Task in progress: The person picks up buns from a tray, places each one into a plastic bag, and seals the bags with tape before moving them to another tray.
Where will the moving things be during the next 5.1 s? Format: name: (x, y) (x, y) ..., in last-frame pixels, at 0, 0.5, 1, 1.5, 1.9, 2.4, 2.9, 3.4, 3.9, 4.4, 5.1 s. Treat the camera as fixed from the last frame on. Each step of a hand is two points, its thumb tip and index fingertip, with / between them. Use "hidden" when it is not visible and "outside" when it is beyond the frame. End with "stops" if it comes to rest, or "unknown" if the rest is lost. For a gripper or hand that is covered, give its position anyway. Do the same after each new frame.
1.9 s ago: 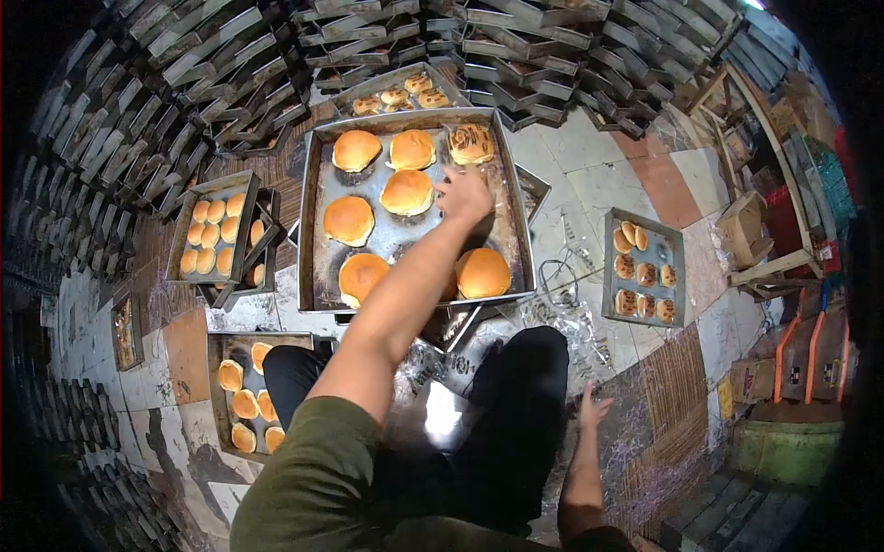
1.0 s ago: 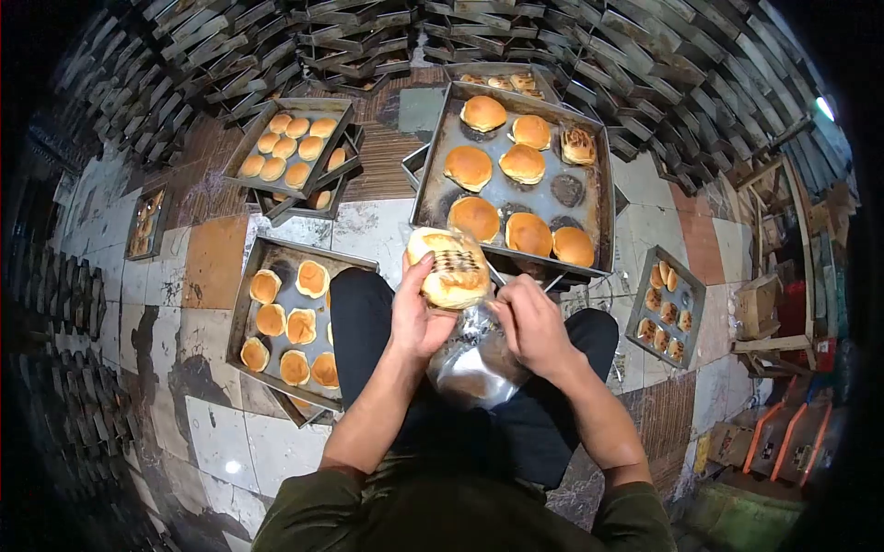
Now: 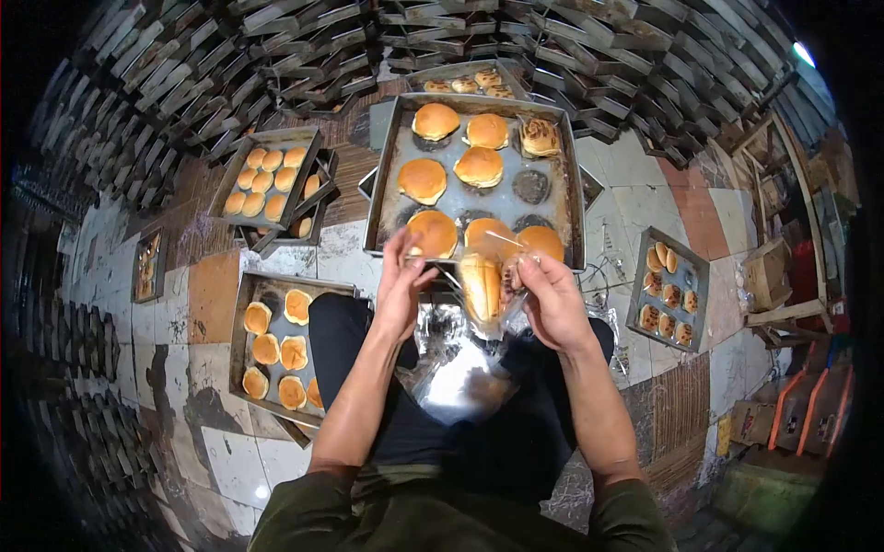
golden bun with chocolate stripes: (479, 287) (536, 205) (534, 176) (540, 180) (546, 190) stops
golden bun with chocolate stripes: (539, 135) (539, 135) (539, 135) (539, 135) (544, 134) (528, 232) (423, 305) (440, 317) (521, 285) (562, 210) (549, 126)
clear plastic bag: (490, 287) (549, 203) (621, 269) hidden hidden hidden hidden hidden hidden hidden hidden
clear plastic bag: (539, 135) (539, 135) (539, 135) (539, 135) (544, 134) (528, 237) (431, 306) (450, 310) (527, 285) (564, 216) (600, 215)
left hand: (416, 257)/(415, 226) (526, 163)/(517, 173) (507, 163)/(486, 155) (554, 177)/(548, 165) (562, 138)/(542, 116) (487, 212)/(527, 205) (396, 287)/(431, 275) (436, 333)/(436, 265) (469, 259)/(465, 255) (549, 184)/(526, 198) (502, 131)/(497, 136)
right hand: (523, 260)/(513, 276) (597, 201)/(586, 214) (650, 278)/(645, 281) (602, 391)/(594, 395) (578, 401)/(579, 402) (604, 257)/(605, 243) (457, 351)/(458, 334) (478, 318)/(500, 297) (565, 245)/(549, 261) (602, 178)/(587, 189) (639, 228)/(630, 232)

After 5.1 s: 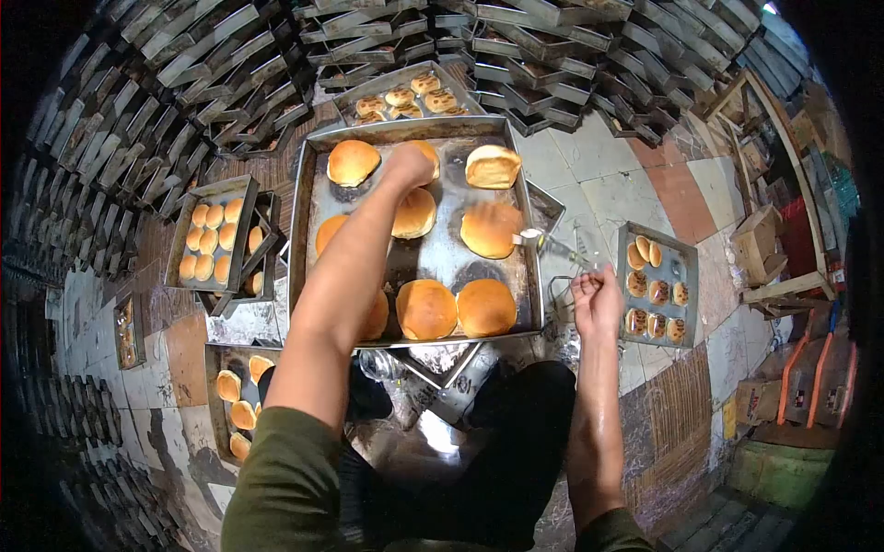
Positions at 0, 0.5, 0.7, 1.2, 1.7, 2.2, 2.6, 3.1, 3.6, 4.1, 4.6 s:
golden bun with chocolate stripes: (490, 229) (490, 229) (490, 229) (342, 326) (257, 402) (278, 400) stops
golden bun with chocolate stripes: (492, 167) (492, 167) (492, 167) (215, 287) (200, 400) (218, 381) (230, 366) (247, 370) stops
metal tray of golden buns: (413, 230) (413, 230) (407, 233) (262, 330) (246, 434) (257, 426) stops
golden bun with chocolate stripes: hidden hidden hidden hidden (448, 309) (448, 309) (448, 309) (448, 309) (437, 332) (394, 461) (389, 462)
clear plastic bag: hidden hidden hidden hidden (448, 309) (448, 309) (448, 309) (448, 309) (438, 331) (395, 454) (391, 456)
left hand: (426, 164)/(421, 171) (398, 344)/(411, 347) (419, 323)/(423, 321) (256, 457)/(258, 444) (279, 481)/(280, 473) (264, 443)/(264, 445) (244, 369)/(242, 367) (234, 382)/(234, 378) (311, 426)/(330, 408) (352, 455)/(360, 437) (340, 440)/(359, 439)
right hand: (610, 263)/(599, 271) (624, 424)/(614, 428) (586, 443)/(577, 448) (567, 439)/(564, 444) (563, 430)/(565, 433) (560, 425)/(566, 427) (573, 422)/(580, 421) (459, 381)/(462, 372) (419, 357)/(434, 310) (406, 472)/(405, 451) (388, 466)/(397, 457)

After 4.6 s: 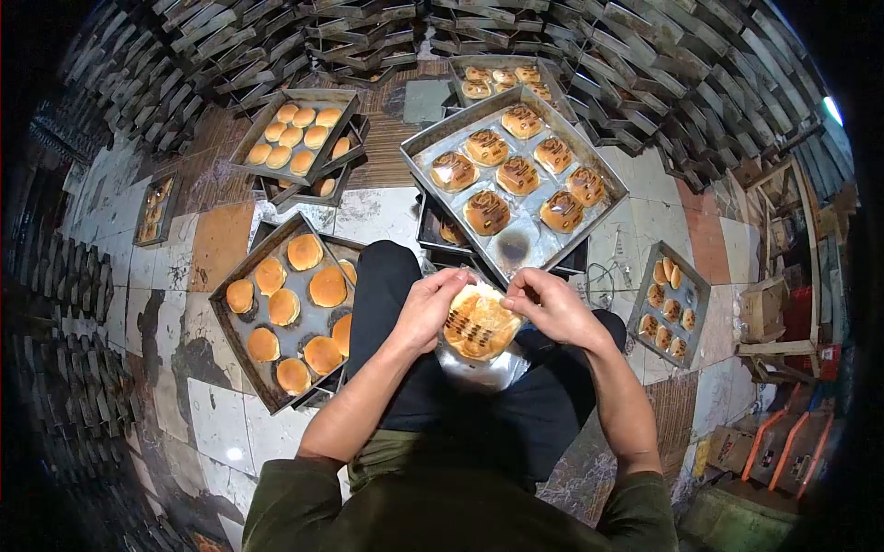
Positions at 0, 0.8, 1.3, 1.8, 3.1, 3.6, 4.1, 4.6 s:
golden bun with chocolate stripes: (481, 323) (456, 274) (537, 248) (536, 253) (521, 255) stops
golden bun with chocolate stripes: (486, 213) (486, 213) (486, 213) (486, 213) (502, 250) (482, 280) (476, 251) (480, 245)
clear plastic bag: (481, 320) (481, 274) (538, 250) (552, 268) hidden hidden hidden hidden
clear plastic bag: (486, 213) (486, 213) (486, 213) (486, 213) (503, 247) (482, 275) (478, 253) (499, 248)
left hand: (463, 275)/(477, 281) (445, 226)/(453, 228) (540, 245)/(514, 242) (507, 220)/(500, 221) (476, 224)/(506, 206) (468, 234)/(484, 235) (440, 202)/(464, 214) (462, 197)/(469, 211)
right hand: (510, 297)/(519, 292) (535, 264)/(536, 290) (557, 243)/(549, 262) (589, 273)/(585, 278) (626, 263)/(629, 251) (515, 251)/(516, 247) (575, 232)/(567, 236) (546, 238)/(548, 257)

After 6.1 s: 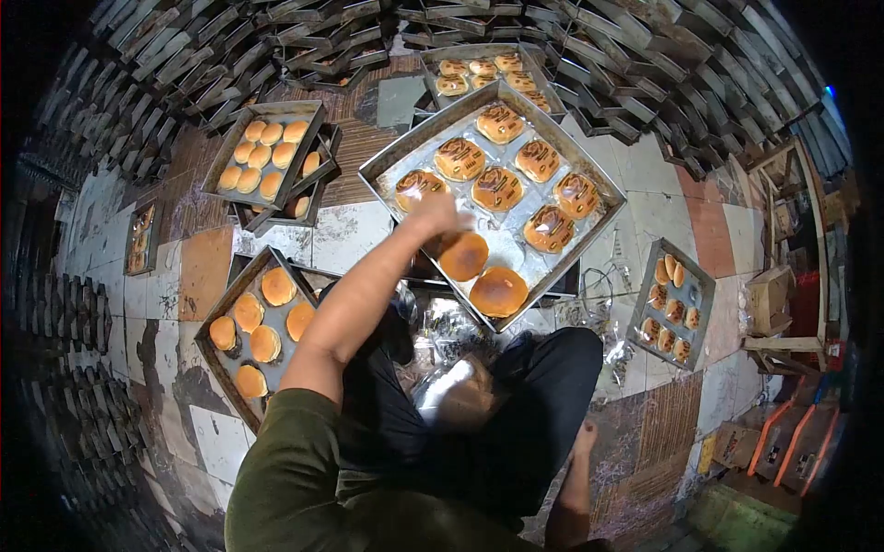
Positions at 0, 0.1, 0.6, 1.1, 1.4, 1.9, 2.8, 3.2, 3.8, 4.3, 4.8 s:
golden bun with chocolate stripes: (418, 190) (423, 192) (465, 255) (435, 370) (441, 367) (434, 326) (464, 244) (440, 202) (418, 180) (419, 199) (419, 199)
golden bun with chocolate stripes: (460, 159) (460, 159) (460, 159) (460, 159) (460, 159) (460, 159) (460, 159) (460, 159) (460, 159) (462, 159) (439, 212)
clear plastic bag: (418, 190) (423, 192) (465, 257) (423, 382) (425, 381) (429, 337) (479, 278) (543, 311) hidden hidden hidden
clear plastic bag: (460, 159) (460, 159) (460, 159) (460, 159) (460, 159) (460, 159) (460, 159) (460, 159) (460, 159) (462, 159) (443, 220)
left hand: (462, 218)/(448, 196) (447, 198)/(427, 171) (442, 248)/(456, 213) (394, 345)/(425, 330) (413, 327)/(437, 329) (356, 307)/(386, 302) (415, 209)/(407, 212) (395, 178)/(384, 168) (437, 193)/(431, 172) (473, 169)/(469, 138) (405, 200)/(464, 184)
right hand: (581, 416)/(584, 417) (559, 432)/(560, 431) (614, 340)/(612, 323) (457, 359)/(459, 352) (453, 363)/(454, 357) (456, 341)/(458, 352) (515, 279)/(516, 293) (588, 323)/(588, 329) (565, 433)/(564, 436) (549, 441)/(547, 445) (591, 305)/(591, 294)

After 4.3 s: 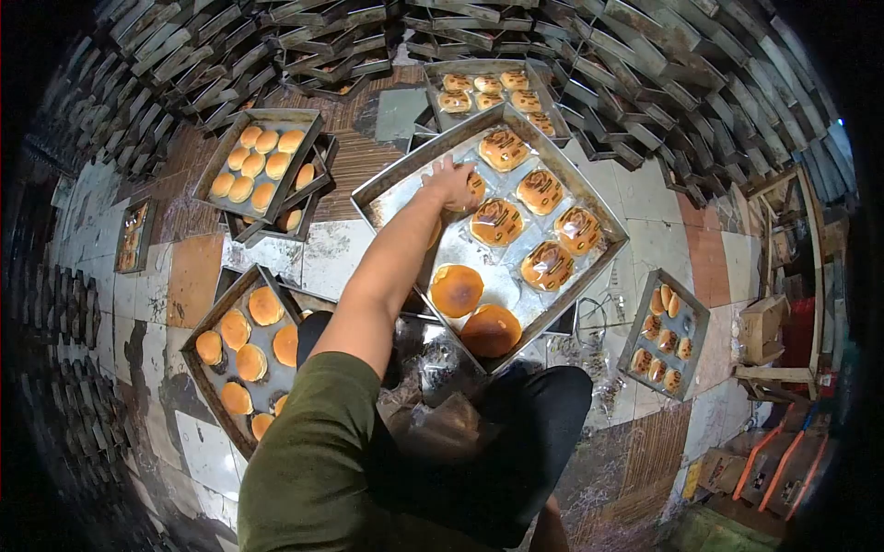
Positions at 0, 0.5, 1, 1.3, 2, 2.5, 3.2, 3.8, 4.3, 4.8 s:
golden bun with chocolate stripes: (461, 188) (434, 269) (409, 448) (396, 431) (398, 418) (426, 453) (465, 265) (451, 208) (450, 185) (450, 185)
golden bun with chocolate stripes: (496, 222) (496, 222) (496, 222) (496, 222) (496, 222) (496, 222) (496, 222) (496, 222) (502, 222) (491, 369)
clear plastic bag: (461, 188) (437, 279) (403, 452) (390, 435) (409, 431) (434, 469) (491, 318) hidden hidden hidden
clear plastic bag: (496, 222) (496, 222) (496, 222) (496, 222) (496, 222) (496, 222) (496, 222) (496, 222) (503, 222) (491, 379)
left hand: (472, 200)/(470, 165) (397, 256)/(464, 238) (380, 417)/(416, 399) (392, 397)/(407, 398) (339, 389)/(355, 391) (388, 378)/(383, 370) (410, 213)/(402, 213) (457, 224)/(460, 183) (515, 236)/(508, 201) (436, 349)/(484, 331)
right hand: (534, 471)/(532, 475) (588, 370)/(588, 356) (440, 428)/(445, 417) (423, 437)/(437, 432) (477, 443)/(484, 439) (476, 436)/(474, 458) (530, 299)/(527, 314) (642, 397)/(638, 400) (524, 480)/(527, 480) (576, 387)/(583, 363)

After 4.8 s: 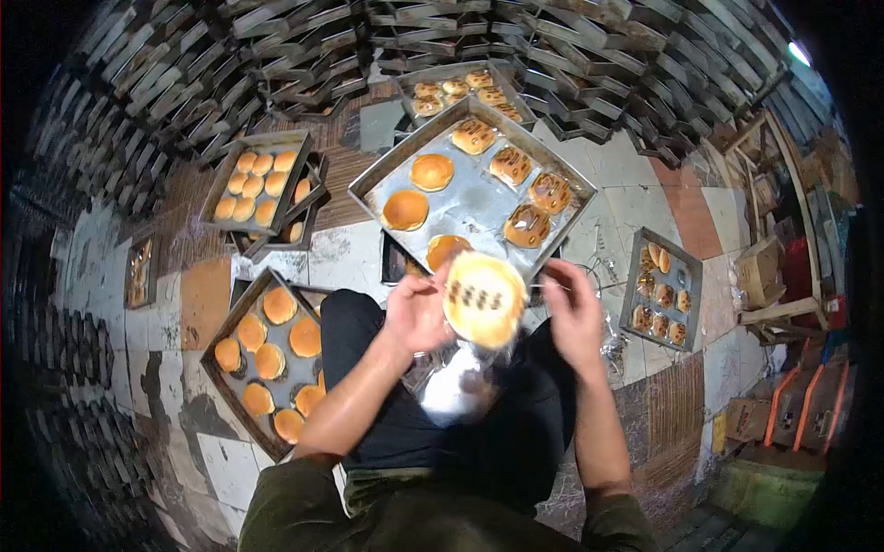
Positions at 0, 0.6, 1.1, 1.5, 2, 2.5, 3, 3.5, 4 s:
golden bun with chocolate stripes: (483, 298) (433, 366) (422, 318) (442, 316) (486, 254) (485, 206) stops
golden bun with chocolate stripes: (526, 225) (526, 225) (526, 225) (526, 225) (526, 225) (526, 225) (532, 225) (486, 307) (415, 329)
clear plastic bag: (483, 302) (426, 369) (427, 321) (452, 320) (492, 257) (580, 292) hidden hidden hidden
clear plastic bag: (526, 225) (526, 225) (526, 225) (526, 225) (526, 225) (526, 225) (532, 225) (486, 307) (415, 329)
left hand: (430, 270)/(467, 253) (407, 321)/(426, 325) (356, 302)/(382, 299) (416, 269)/(423, 277) (473, 209)/(458, 216) (436, 201)/(421, 191) (541, 237)/(539, 205) (460, 281)/(490, 274) (393, 299)/(411, 286)
right hand: (555, 289)/(558, 270) (444, 354)/(450, 347) (480, 330)/(479, 337) (487, 317)/(488, 338) (521, 251)/(522, 264) (604, 292)/(604, 303) (586, 393)/(583, 407) (535, 285)/(535, 267) (434, 316)/(444, 312)

